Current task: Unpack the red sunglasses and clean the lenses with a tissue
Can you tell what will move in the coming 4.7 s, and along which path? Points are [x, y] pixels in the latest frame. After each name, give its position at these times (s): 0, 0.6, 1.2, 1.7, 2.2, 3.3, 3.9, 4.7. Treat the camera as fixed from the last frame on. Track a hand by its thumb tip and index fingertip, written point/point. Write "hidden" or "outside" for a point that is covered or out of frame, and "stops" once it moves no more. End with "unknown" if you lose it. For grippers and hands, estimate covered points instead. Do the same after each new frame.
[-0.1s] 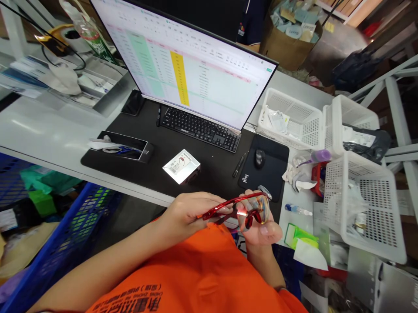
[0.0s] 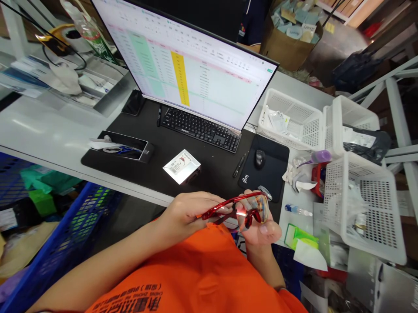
red sunglasses: [242, 210] [237, 203] [236, 209] [233, 200] [240, 201] [227, 213] [226, 211] [226, 209]
left hand: [221, 217]/[235, 214] [221, 213]/[233, 210] [212, 210]/[227, 206] [214, 210]/[221, 212] [210, 213]/[213, 216] [184, 201]/[200, 197] [184, 206]/[200, 199] [186, 205]/[198, 197]
right hand: [261, 223]/[259, 199] [255, 202]/[245, 195] [253, 198]/[251, 203] [250, 202]/[243, 195] [262, 201]/[256, 198] [255, 206]/[248, 200] [250, 204]/[244, 198] [248, 206]/[241, 204]

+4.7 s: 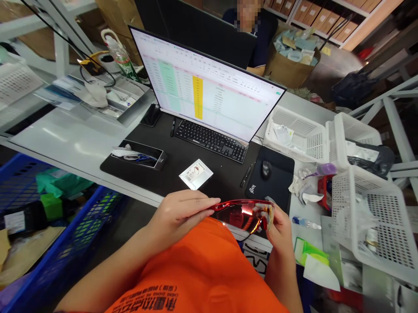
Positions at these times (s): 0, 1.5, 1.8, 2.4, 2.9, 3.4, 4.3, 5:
red sunglasses: [243, 215] [229, 209] [231, 210] [232, 209] [238, 207] [237, 214] [250, 209] [249, 213]
small clear spray bottle: [306, 223] [306, 223] [306, 223] [306, 223] [306, 223] [306, 223] hidden [262, 245]
left hand: [211, 209]/[223, 202] [201, 193]/[205, 186] [202, 192]/[206, 188] [206, 194]/[209, 193] [213, 212]/[218, 180] [222, 212]/[228, 200] [238, 208]/[246, 199] [235, 212]/[246, 202]
right hand: [262, 214]/[255, 212] [260, 223]/[260, 214] [262, 222]/[260, 215] [264, 225]/[262, 218] [267, 226]/[263, 219] [261, 224]/[256, 217] unknown

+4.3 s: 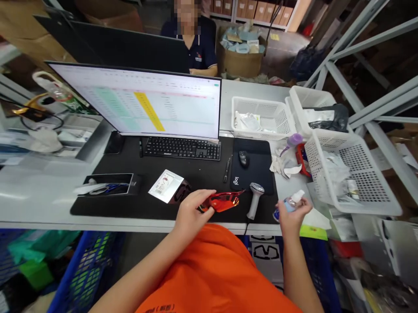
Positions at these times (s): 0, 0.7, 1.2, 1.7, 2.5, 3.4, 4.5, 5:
red sunglasses: [222, 201] [219, 205] [219, 206] [211, 201] [218, 202] [211, 185] [214, 189] [219, 190]
small clear spray bottle: hidden [232, 234] [236, 231] [224, 240] [228, 226] hidden [297, 193] [297, 193]
white tissue: [317, 219] [317, 219] [317, 219] [317, 219] [317, 219] [317, 219] [296, 224] [327, 208]
left hand: [210, 204]/[216, 193] [206, 209]/[213, 196] [207, 212]/[214, 198] [207, 198]/[212, 191] [217, 205]/[217, 194] [212, 192]/[205, 182] [212, 196]/[207, 186] [212, 197]/[212, 186]

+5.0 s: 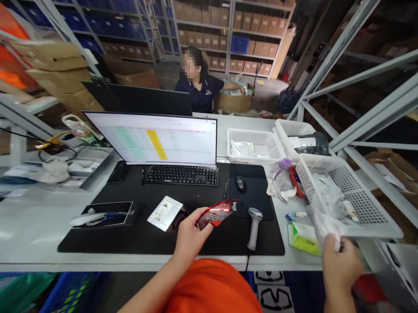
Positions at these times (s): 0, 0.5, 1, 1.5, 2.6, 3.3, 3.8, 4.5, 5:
red sunglasses: [217, 213] [208, 209] [210, 208] [208, 204] [208, 217] [214, 232] [206, 236] [216, 238] [223, 237]
white tissue: [327, 228] [218, 211] [213, 215] [212, 211] [246, 215] [235, 225] [220, 232] [241, 238] [272, 219]
left hand: [211, 220]/[211, 209] [210, 217]/[209, 208] [207, 223]/[204, 202] [207, 219]/[201, 199] [199, 225]/[206, 208] [206, 229]/[213, 221] [205, 233]/[205, 233] [202, 236]/[214, 227] [191, 236]/[205, 219]
right hand: [322, 232]/[324, 231] [228, 220]/[221, 221] [208, 213]/[226, 221] [212, 209]/[224, 220] [254, 209]/[268, 221] [226, 230]/[244, 228] [211, 244]/[223, 232] [237, 252]/[258, 232] [275, 209]/[275, 206]

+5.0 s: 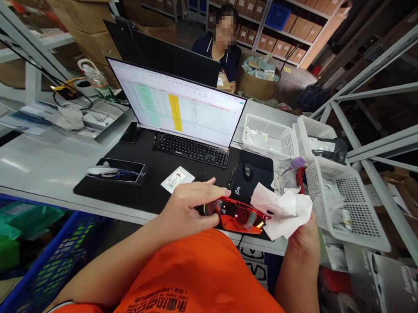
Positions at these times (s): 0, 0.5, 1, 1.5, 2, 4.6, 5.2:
red sunglasses: [240, 216] [247, 219] [244, 217] [247, 220] [242, 220] hidden [236, 186]
white tissue: [282, 211] [283, 217] [281, 219] [281, 222] [282, 224] [227, 221] [232, 208]
left hand: [215, 208]/[234, 195] [221, 212]/[242, 201] [222, 212]/[240, 203] [223, 212]/[241, 200] [221, 212]/[241, 203] [224, 216]/[224, 216] [211, 215]/[222, 195]
right hand: [294, 202]/[291, 200] [289, 207]/[285, 202] [292, 204]/[283, 204] unknown

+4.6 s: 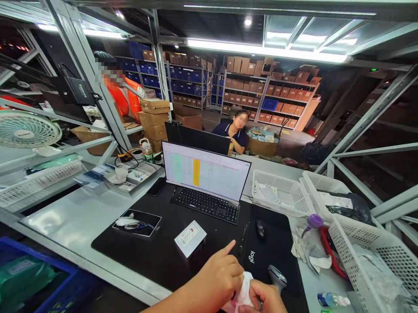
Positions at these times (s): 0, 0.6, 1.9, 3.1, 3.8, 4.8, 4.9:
red sunglasses: hidden [249, 245] [248, 256] hidden outside outside outside
white tissue: [242, 294] [246, 273] [241, 278] [256, 307] outside outside outside
left hand: [238, 287]/[239, 287] [223, 283]/[235, 255] [233, 262]/[237, 265] [242, 291]/[246, 292] [236, 303]/[238, 309] outside/[237, 307] outside/[237, 306]
right hand: [235, 305]/[258, 308] [248, 270]/[262, 279] [233, 277]/[252, 296] [248, 292]/[264, 301] outside outside outside

